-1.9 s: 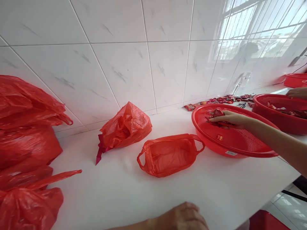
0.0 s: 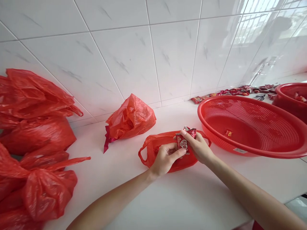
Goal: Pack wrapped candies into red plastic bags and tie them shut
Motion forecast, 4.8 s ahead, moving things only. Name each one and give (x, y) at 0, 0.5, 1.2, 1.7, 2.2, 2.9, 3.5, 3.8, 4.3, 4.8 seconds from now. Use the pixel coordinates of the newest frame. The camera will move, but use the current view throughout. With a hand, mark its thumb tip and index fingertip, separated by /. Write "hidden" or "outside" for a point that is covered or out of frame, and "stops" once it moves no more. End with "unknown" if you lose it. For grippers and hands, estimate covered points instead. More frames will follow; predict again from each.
handful of red wrapped candies: (185, 139) (180, 141) (179, 141) (182, 139) (183, 140) (187, 138) (178, 147) (177, 148) (177, 151) (175, 148)
left hand: (188, 148)/(182, 157) (176, 148)/(171, 157) (174, 146)/(172, 153) (168, 140)/(165, 149) (171, 145)/(167, 154) (165, 140)/(166, 139) (175, 150)/(177, 145) (172, 149)/(176, 145) (173, 145)/(176, 148) (163, 137)/(166, 145)
right hand: (180, 130)/(185, 142) (174, 146)/(173, 146) (173, 149)/(178, 152) (178, 141)/(181, 145) (179, 141)/(182, 144) (175, 139)/(181, 138) (172, 158)/(172, 161) (172, 155)/(173, 164) (172, 157)/(176, 166) (175, 141)/(183, 147)

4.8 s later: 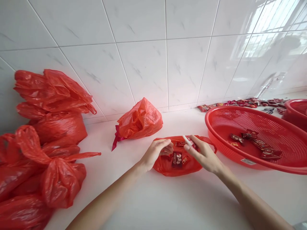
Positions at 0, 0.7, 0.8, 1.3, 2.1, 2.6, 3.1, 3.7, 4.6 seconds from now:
red plastic bag with loop handles: (178, 157) (178, 157) (178, 157) (179, 155) (175, 153) (174, 145) (176, 144) (181, 138) (174, 135)
handful of red wrapped candies: (182, 152) (180, 152) (179, 154) (179, 154) (176, 153) hidden hidden hidden hidden
left hand: (172, 139)/(174, 148) (170, 142)/(169, 143) (170, 143)/(169, 142) (155, 158)/(159, 151) (147, 147)/(149, 137) (145, 104)/(144, 99) (183, 91)/(181, 82) (186, 91)/(186, 87) (137, 97)/(133, 86)
right hand: (184, 144)/(191, 151) (182, 147)/(180, 145) (184, 145)/(183, 142) (194, 145)/(191, 145) (202, 146)/(191, 133) (202, 101)/(204, 97) (178, 97)/(172, 68) (191, 94)/(191, 65) (199, 102)/(197, 107)

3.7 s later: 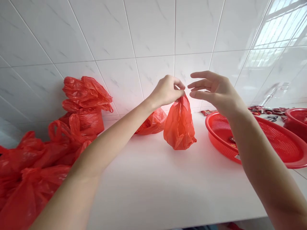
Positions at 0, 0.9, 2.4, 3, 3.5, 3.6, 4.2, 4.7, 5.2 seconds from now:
red plastic bag with loop handles: (180, 127) (175, 126) (171, 133) (173, 136) (174, 128) (173, 127) (173, 135) (172, 127) (171, 139)
left hand: (186, 94)/(185, 92) (150, 98)/(148, 90) (149, 100)/(147, 112) (151, 102)/(151, 110) (146, 98)/(150, 102) (147, 98)/(150, 105) (152, 103)/(155, 108) (147, 101)/(144, 112) (149, 96)/(147, 110)
right hand: (188, 96)/(189, 77) (197, 104)/(195, 108) (200, 101)/(198, 106) (197, 127)/(176, 112) (192, 105)/(184, 108) (196, 103)/(185, 108) (186, 111)/(191, 109) (200, 100)/(194, 106) (198, 101)/(196, 112)

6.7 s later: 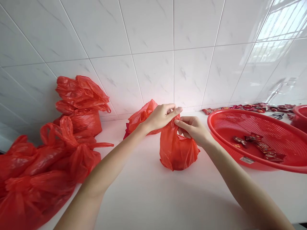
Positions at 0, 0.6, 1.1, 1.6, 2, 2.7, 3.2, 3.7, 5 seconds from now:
red plastic bag with loop handles: (178, 147) (178, 146) (177, 142) (177, 143) (170, 139) (179, 142) (180, 139) (187, 137) hidden
left hand: (184, 109)/(176, 119) (175, 127)/(171, 131) (172, 118)/(172, 121) (169, 122)/(166, 123) (163, 118)/(161, 118) (187, 111)/(180, 120) (179, 108)/(176, 108) (188, 132)/(187, 118) unknown
right hand: (172, 119)/(180, 129) (185, 129)/(183, 124) (180, 121)/(175, 120) (196, 141)/(195, 146) (197, 136)/(192, 134) (173, 136)/(168, 127) (171, 125)/(173, 129) (179, 117)/(180, 120) (195, 135)/(185, 128)

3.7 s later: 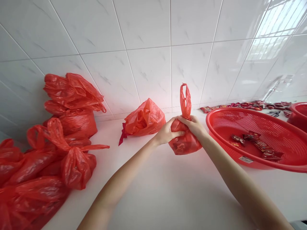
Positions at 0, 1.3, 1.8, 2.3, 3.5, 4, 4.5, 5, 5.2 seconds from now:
red plastic bag with loop handles: (185, 137) hidden hidden (8, 165) (8, 165) (8, 165) (8, 165) hidden hidden
crumpled red plastic bag: hidden hidden hidden (143, 118) (131, 119) (129, 115) (168, 106) (187, 131) (182, 133)
right hand: (177, 116)/(178, 120) (195, 136)/(184, 129) (194, 152)/(188, 152) (191, 153)/(187, 153) (197, 141)/(193, 136) (194, 145)/(190, 141) (190, 144)/(191, 128) (199, 134)/(199, 128) (202, 132)/(201, 141)

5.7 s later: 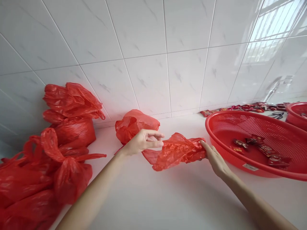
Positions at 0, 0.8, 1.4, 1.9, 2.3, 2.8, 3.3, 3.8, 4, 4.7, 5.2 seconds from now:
crumpled red plastic bag: (177, 151) (178, 153) (180, 157) (172, 148) (171, 148) (179, 151) (178, 163) (176, 161) (178, 163) (178, 163) (178, 153)
left hand: (163, 145)/(165, 139) (169, 146)/(173, 149) (185, 173)/(178, 183) (158, 152)/(157, 143) (164, 154)/(165, 152) (165, 168)/(170, 155) (165, 185)/(172, 168) (154, 166)/(151, 163) (156, 171)/(156, 168) (159, 175)/(161, 166) (165, 163)/(169, 150)
right hand: (199, 139)/(200, 154) (203, 137)/(206, 147) (182, 162)/(181, 161) (204, 159)/(191, 147) (185, 162)/(173, 160) (188, 150)/(189, 142) (184, 161)/(174, 157) (188, 167)/(188, 161) (192, 170)/(185, 158) (194, 170)/(189, 159) (190, 165)/(184, 152)

